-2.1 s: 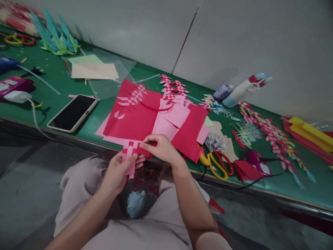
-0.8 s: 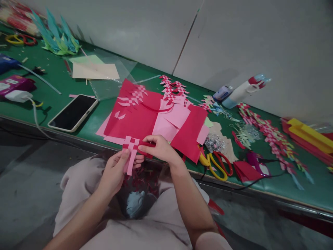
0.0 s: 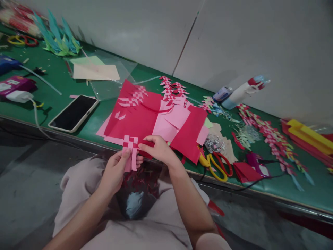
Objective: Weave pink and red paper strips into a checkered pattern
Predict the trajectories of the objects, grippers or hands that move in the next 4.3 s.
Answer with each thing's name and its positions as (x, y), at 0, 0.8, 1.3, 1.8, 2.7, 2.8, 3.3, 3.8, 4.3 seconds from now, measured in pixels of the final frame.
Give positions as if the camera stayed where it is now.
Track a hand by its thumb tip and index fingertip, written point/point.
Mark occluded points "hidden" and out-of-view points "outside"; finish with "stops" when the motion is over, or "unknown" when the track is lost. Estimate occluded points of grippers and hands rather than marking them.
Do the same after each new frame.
pink and red woven paper piece: (131, 148) (131, 151) (131, 154) (135, 154) (132, 154) (129, 153) (124, 148) stops
left hand: (134, 149)/(136, 153) (138, 155)/(139, 157) (137, 156)/(139, 157) (136, 159)/(138, 165) (141, 159)/(143, 161) (139, 156)/(141, 157) (135, 150)/(137, 151) stops
right hand: (139, 145)/(141, 148) (140, 146)/(142, 149) (141, 144)/(141, 148) (140, 146)/(141, 148) (142, 141)/(141, 140) (149, 134)/(148, 131) (134, 142)/(136, 150) stops

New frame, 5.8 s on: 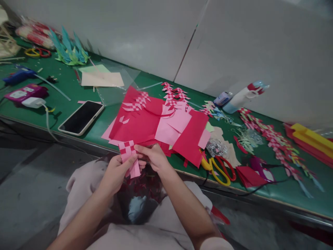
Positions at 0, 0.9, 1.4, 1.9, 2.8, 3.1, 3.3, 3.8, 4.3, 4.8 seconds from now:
left hand: (139, 155)/(141, 156) (138, 154)/(141, 156) (135, 155)/(139, 155) (132, 156)/(138, 160) (132, 156)/(136, 159) (133, 156)/(136, 157) (133, 157)/(137, 159) (138, 157)/(141, 157) stops
right hand: (135, 146)/(140, 154) (136, 144)/(141, 153) (135, 146)/(138, 150) (136, 145)/(139, 145) (135, 146)/(139, 146) (136, 146)/(139, 146) (136, 146)/(138, 146) (136, 146)/(140, 151) (136, 146)/(139, 149) unknown

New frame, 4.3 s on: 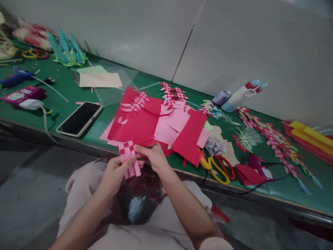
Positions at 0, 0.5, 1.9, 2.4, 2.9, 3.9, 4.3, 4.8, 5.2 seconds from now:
pink and red woven paper piece: (128, 153) (128, 153) (134, 145) (132, 142) stops
long red paper strip: (158, 115) (158, 115) (158, 115) (158, 115) (160, 114) (149, 147) (130, 183) (129, 189) (130, 177)
left hand: (136, 156)/(139, 156) (136, 156)/(140, 156) (139, 164)/(142, 164) (141, 163)/(145, 165) (156, 170)/(157, 170) (142, 147)/(147, 147) (135, 150)/(149, 160) (151, 182)/(148, 183) (147, 175)/(145, 168)

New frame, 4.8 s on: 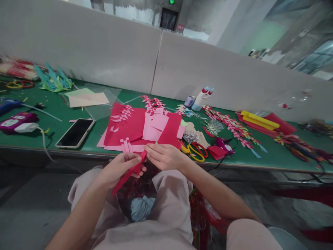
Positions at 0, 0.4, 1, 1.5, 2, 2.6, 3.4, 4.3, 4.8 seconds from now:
long red paper strip: (130, 172) (129, 165) (138, 155) (140, 159) (141, 160) (142, 161) (141, 162) (140, 163) (133, 161)
left hand: (144, 158)/(143, 163) (141, 154)/(139, 154) (144, 158)/(143, 151) (146, 154)/(147, 155) (145, 156)/(145, 157) (147, 157)/(145, 158) (146, 160)/(147, 159) (144, 165)/(144, 165) (137, 162)/(137, 161)
right hand: (150, 158)/(148, 155) (156, 149)/(147, 147) (142, 140)/(146, 142) (141, 143)/(148, 139) (142, 149)/(143, 142) (142, 149)/(144, 142) (143, 149)/(144, 143) (144, 147)/(146, 148) (140, 143)/(137, 147)

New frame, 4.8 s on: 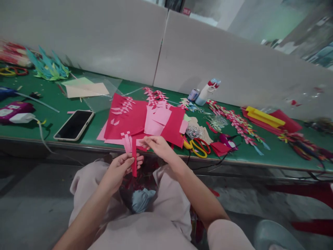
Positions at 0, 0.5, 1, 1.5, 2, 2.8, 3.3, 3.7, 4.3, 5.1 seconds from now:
long red paper strip: (134, 156) (131, 153) (134, 154) (131, 156) (131, 156) (131, 157) (131, 155) (131, 154) (132, 155) (128, 148)
left hand: (138, 158)/(138, 156) (129, 153)/(128, 152) (123, 155)/(121, 158) (122, 156)/(120, 159) (120, 157)/(119, 159) (124, 157)/(123, 158) (125, 158)/(123, 157) (123, 157)/(123, 155) (125, 156)/(127, 156) (117, 149)/(122, 144)
right hand: (142, 137)/(139, 142) (135, 154)/(134, 155) (149, 136)/(144, 143) (144, 150)/(144, 154) (142, 151)/(143, 158) (138, 156)/(143, 157) (140, 154)/(144, 155) (140, 154)/(145, 152) (136, 156)/(136, 154) (133, 143)/(131, 147)

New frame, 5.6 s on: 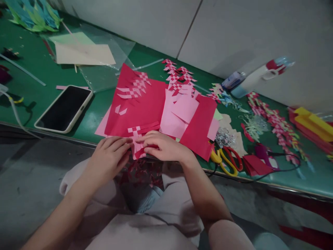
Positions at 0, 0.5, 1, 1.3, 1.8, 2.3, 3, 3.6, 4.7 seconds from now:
long red paper strip: (139, 153) (141, 154) (143, 151) (141, 158) (138, 164) (138, 164) (139, 163) (139, 161) (136, 151)
left hand: (128, 154)/(134, 145) (134, 159)/(134, 148) (131, 153)/(133, 148) (130, 152)/(132, 149) (129, 150)/(133, 142) (127, 153)/(134, 149) (129, 155)/(133, 148) (129, 155)/(133, 149) (127, 157)/(133, 145)
right hand: (145, 149)/(145, 155) (147, 151)/(148, 156) (149, 147)/(146, 151) (146, 153)/(144, 156) (146, 157)/(143, 162) (146, 157)/(142, 162) (149, 159)/(153, 164) (152, 156)/(155, 161) (146, 147)/(145, 147)

